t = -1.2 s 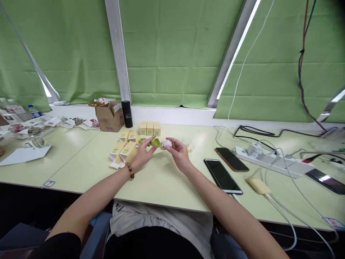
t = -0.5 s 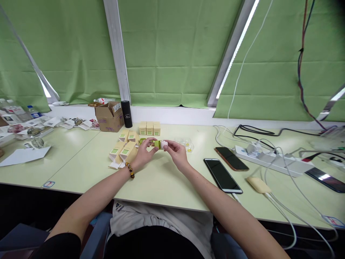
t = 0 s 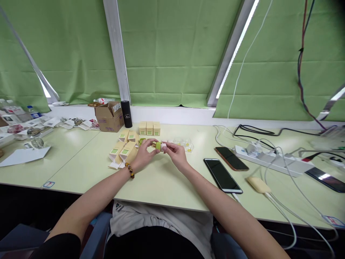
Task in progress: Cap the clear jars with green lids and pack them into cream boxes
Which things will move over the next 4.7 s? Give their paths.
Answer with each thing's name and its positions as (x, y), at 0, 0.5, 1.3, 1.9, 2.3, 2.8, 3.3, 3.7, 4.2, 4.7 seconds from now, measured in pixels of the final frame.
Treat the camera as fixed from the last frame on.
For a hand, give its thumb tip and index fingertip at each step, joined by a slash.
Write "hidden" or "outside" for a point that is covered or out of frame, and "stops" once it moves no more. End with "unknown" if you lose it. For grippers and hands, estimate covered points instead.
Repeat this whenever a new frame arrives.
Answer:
left hand: (161, 149)/(158, 142) (163, 154)/(160, 143) (160, 147)/(161, 143) (161, 148)/(164, 149) (161, 147)/(163, 146) (160, 146)/(162, 143) (164, 148)/(162, 147) (162, 148)/(162, 148) (158, 145)/(163, 149) (159, 149)/(163, 143)
right hand: (162, 146)/(161, 143) (162, 146)/(161, 145) (159, 152)/(160, 144) (163, 151)/(159, 143) (162, 151)/(157, 143) (162, 151)/(159, 142) (161, 152)/(157, 142) (160, 152)/(157, 143) (160, 152)/(163, 141) (161, 151)/(167, 139)

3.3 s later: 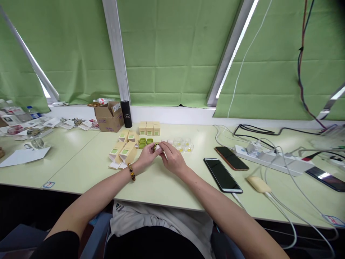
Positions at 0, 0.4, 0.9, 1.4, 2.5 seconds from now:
left hand: (164, 148)/(162, 147) (162, 147)/(162, 148) (158, 144)/(163, 149) (159, 148)/(162, 143) (153, 142)/(154, 139)
right hand: (161, 152)/(157, 142) (160, 152)/(157, 143) (160, 152)/(163, 141) (161, 151)/(167, 139) (192, 144)/(192, 144)

